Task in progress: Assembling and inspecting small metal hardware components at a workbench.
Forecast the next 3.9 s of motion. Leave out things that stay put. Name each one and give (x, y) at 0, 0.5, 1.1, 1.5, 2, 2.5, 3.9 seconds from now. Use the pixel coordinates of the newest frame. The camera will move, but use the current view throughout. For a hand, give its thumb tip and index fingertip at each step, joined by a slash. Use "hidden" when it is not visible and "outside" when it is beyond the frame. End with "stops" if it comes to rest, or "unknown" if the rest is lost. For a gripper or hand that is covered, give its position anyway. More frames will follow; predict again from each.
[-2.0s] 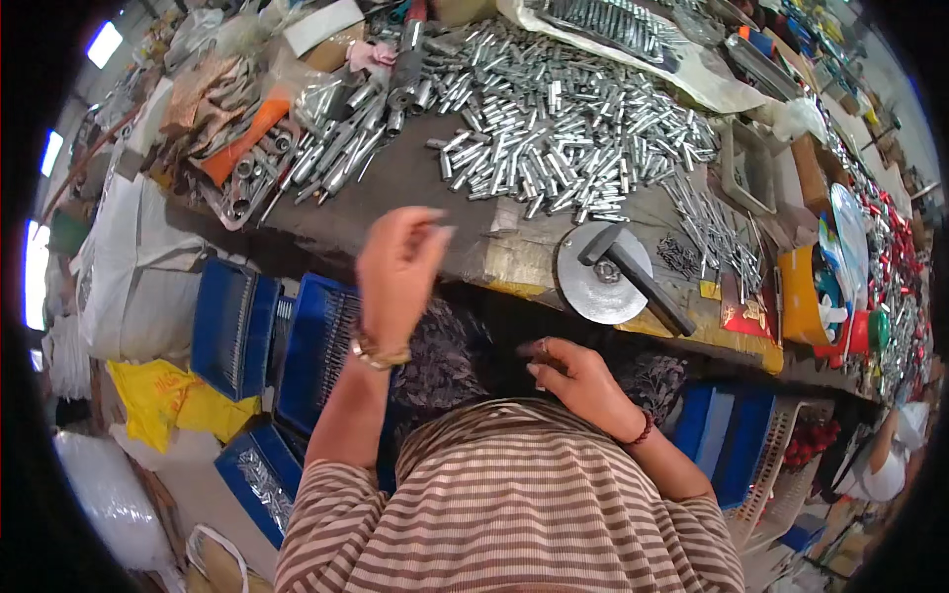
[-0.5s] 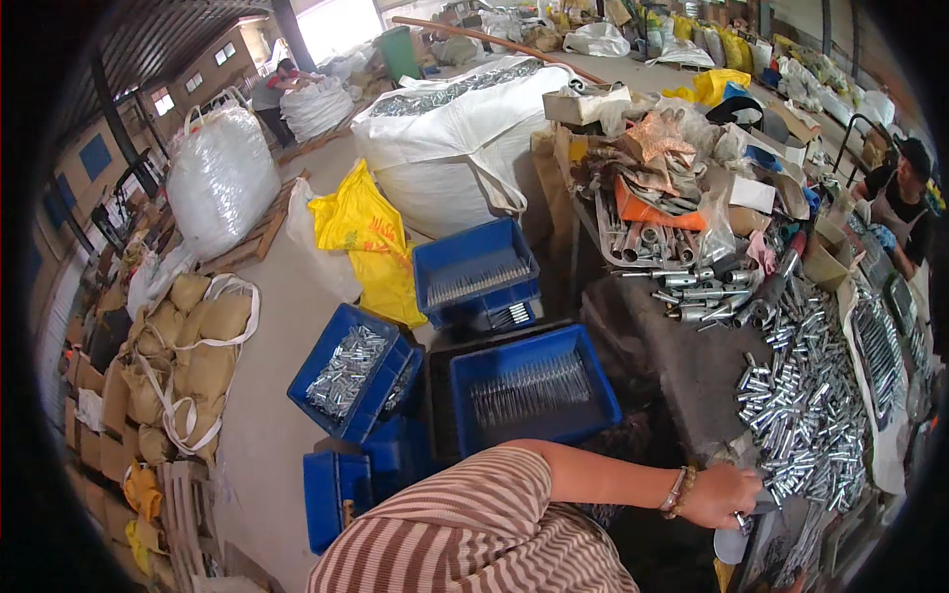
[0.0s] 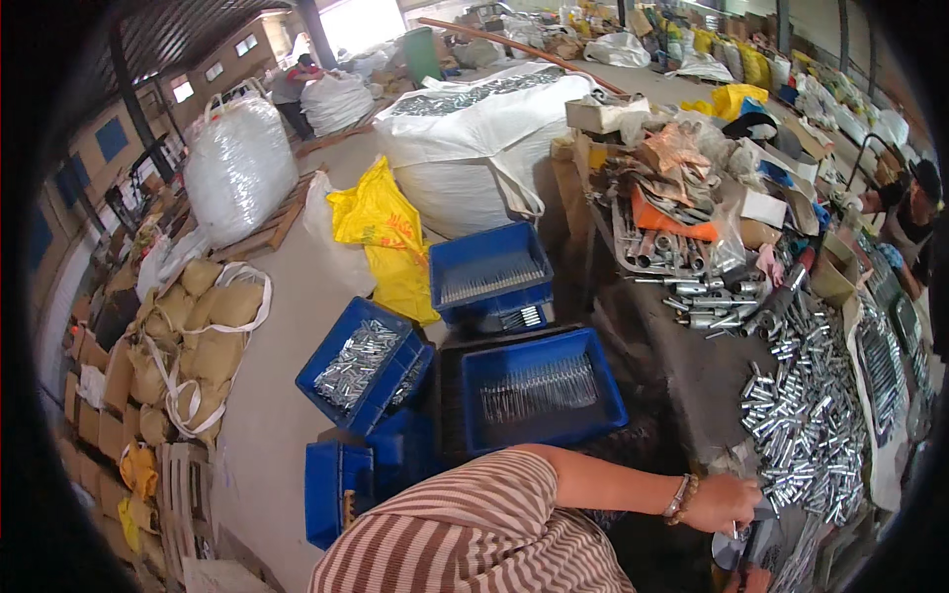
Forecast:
left hand: (722, 537)/(730, 528) (723, 535)/(729, 527) (717, 540)/(723, 530) (714, 542)/(718, 537) (712, 525)/(723, 519) stops
right hand: (740, 573)/(749, 567) (733, 558)/(739, 556) (728, 562)/(738, 555) (714, 580)/(721, 579) (719, 561)/(727, 559) (718, 560)/(726, 552) (751, 587)/(758, 587)

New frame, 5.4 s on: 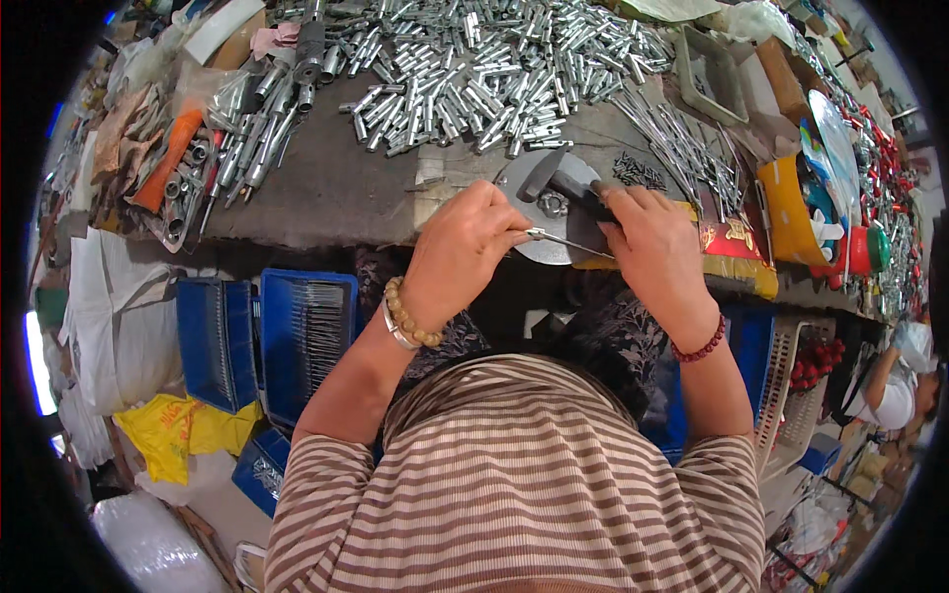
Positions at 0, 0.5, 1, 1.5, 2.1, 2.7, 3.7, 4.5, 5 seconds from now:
dark-handled hammer: (580, 193) (582, 245) (578, 198) stops
chrome socket sleeve: (529, 233) (522, 229) (521, 234) (521, 233) (380, 247) (318, 356) hidden hidden hidden
thin steel rod: (577, 246) (562, 247) (557, 248) (539, 285) (408, 288) hidden hidden hidden hidden
left hand: (519, 236)/(521, 226) (507, 232)/(517, 221) (504, 239)/(512, 224) (505, 252)/(489, 204) (392, 270)/(361, 245) (322, 352)/(311, 354) (487, 140)/(479, 124) (512, 176)/(492, 167) (516, 170)/(496, 151)
right hand: (609, 223)/(601, 195) (623, 280)/(603, 243) (591, 263)/(591, 247) (543, 321)/(548, 303) (518, 317)/(509, 267) (509, 316)/(502, 281) (516, 331)/(508, 304) (666, 178)/(677, 158) unknown

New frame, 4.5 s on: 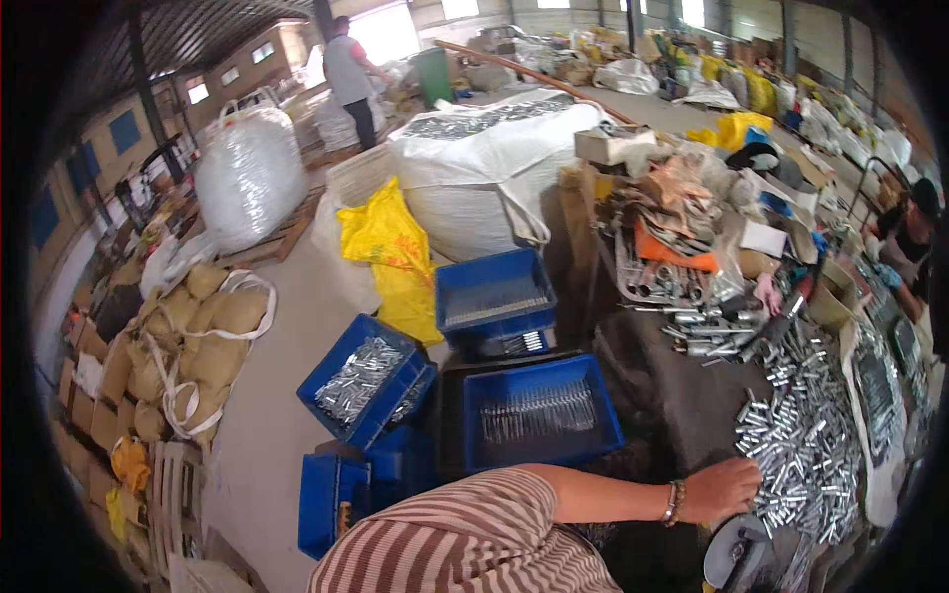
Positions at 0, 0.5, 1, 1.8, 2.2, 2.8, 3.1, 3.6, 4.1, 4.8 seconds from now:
left hand: (739, 514)/(741, 499) (740, 513)/(749, 494) (742, 517)/(748, 500) (731, 504)/(736, 496) (710, 537)/(717, 529) stops

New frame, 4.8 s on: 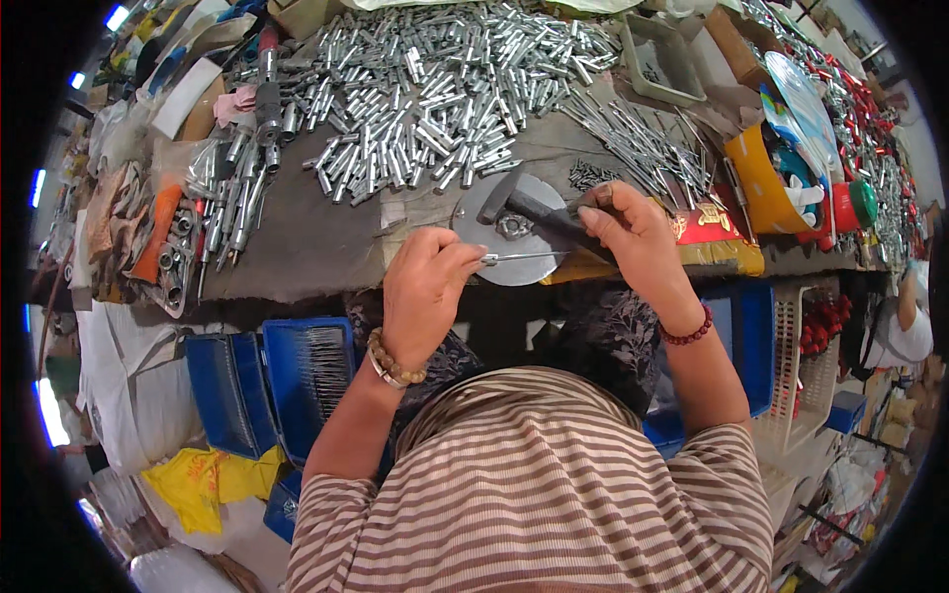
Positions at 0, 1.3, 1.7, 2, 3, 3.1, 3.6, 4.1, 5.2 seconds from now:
dark-handled hammer: (544, 213) (544, 213) (557, 212) (546, 254) (544, 221) stops
chrome socket sleeve: (486, 259) (483, 252) (488, 255) (487, 253) (484, 264) (476, 263) (322, 343) hidden hidden
thin steel rod: (532, 255) hidden (535, 255) (525, 256) (503, 309) (494, 309) (358, 363) hidden hidden
left hand: (470, 262)/(475, 249) (470, 261)/(474, 249) (477, 262)/(477, 252) (474, 262)/(477, 246) (473, 283)/(453, 242) (474, 287)/(448, 246) (332, 351)/(317, 343) (333, 397)/(324, 397) (418, 157)/(396, 133)
right hand: (584, 213)/(587, 206) (518, 266)/(505, 250) (586, 249)/(571, 210) (583, 287)/(556, 258) (514, 338)/(512, 319) (504, 341)/(500, 322) (502, 336)/(491, 315) (491, 338)/(479, 321) (491, 350)/(484, 334)

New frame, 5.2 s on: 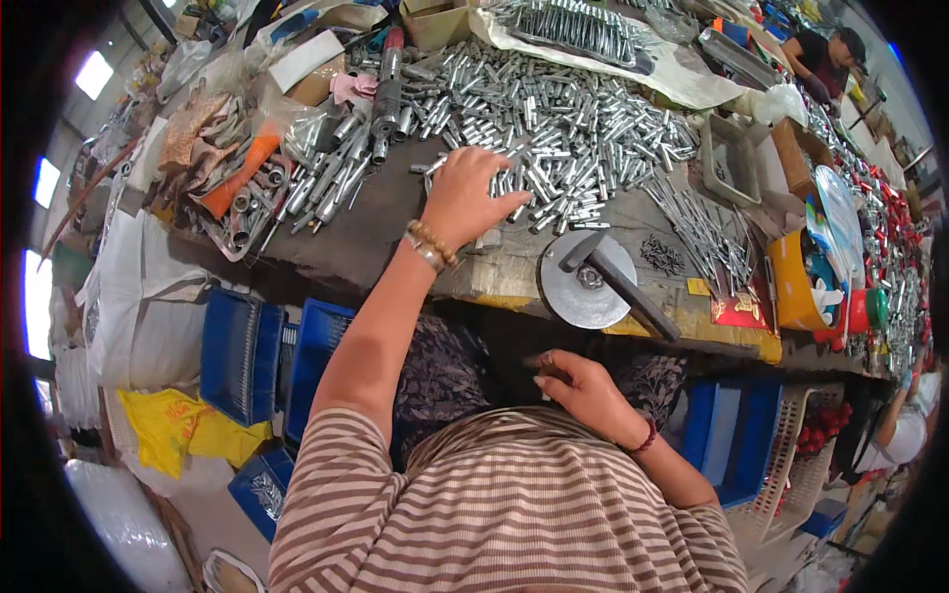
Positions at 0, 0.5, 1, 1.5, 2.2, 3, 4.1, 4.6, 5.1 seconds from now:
chrome socket sleeve: hidden hidden hidden (576, 271) (584, 278) (555, 294) (559, 300) stops
thin steel rod: hidden hidden hidden hidden (627, 287) (585, 308) (591, 305) (590, 317) hidden
left hand: (519, 194)/(505, 167) (503, 239)/(500, 214) (493, 228)/(499, 209) (574, 272)/(579, 249) (580, 291)/(580, 277) (548, 300)/(548, 288) (548, 305)/(552, 297) (545, 316)/(546, 306) (552, 311)/(555, 301)
right hand: (538, 381)/(534, 366) (536, 384)/(532, 366) (579, 373)/(574, 348) (712, 286)/(715, 259) (627, 297)/(633, 276) (604, 318)/(604, 308) (612, 308)/(614, 303) (661, 285)/(667, 276) (585, 308)/(584, 300)

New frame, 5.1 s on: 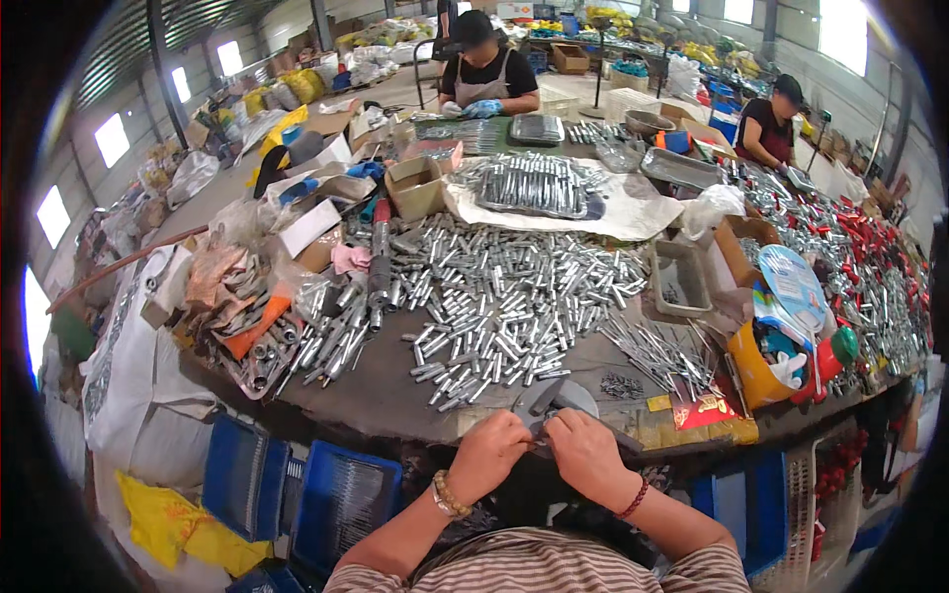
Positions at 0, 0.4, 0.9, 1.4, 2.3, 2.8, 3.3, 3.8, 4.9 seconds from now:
dark-handled hammer: (568, 402) (568, 402) (568, 402) (578, 414) (574, 429) (582, 412) stops
chrome socket sleeve: (534, 440) (537, 438) (539, 442) (542, 446) (538, 437) (530, 438) (516, 435) (338, 499) hidden
thin steel rod: hidden hidden hidden (573, 446) (566, 442) (555, 457) (527, 473) (368, 517) hidden
left hand: (527, 446)/(528, 438) (529, 444)/(528, 435) (525, 440)/(524, 434) (535, 449)/(533, 440) (525, 443)/(525, 434) (522, 443)/(527, 429) (516, 454)/(501, 422) (350, 502)/(337, 498) (357, 427)/(352, 427)
right hand: (555, 440)/(552, 434) (561, 442)/(555, 435) (555, 450)/(551, 441) (601, 434)/(600, 409) (599, 458)/(582, 430) (571, 470)/(575, 457) (527, 497)/(530, 481) (528, 495)/(519, 474) (509, 509)/(504, 492)

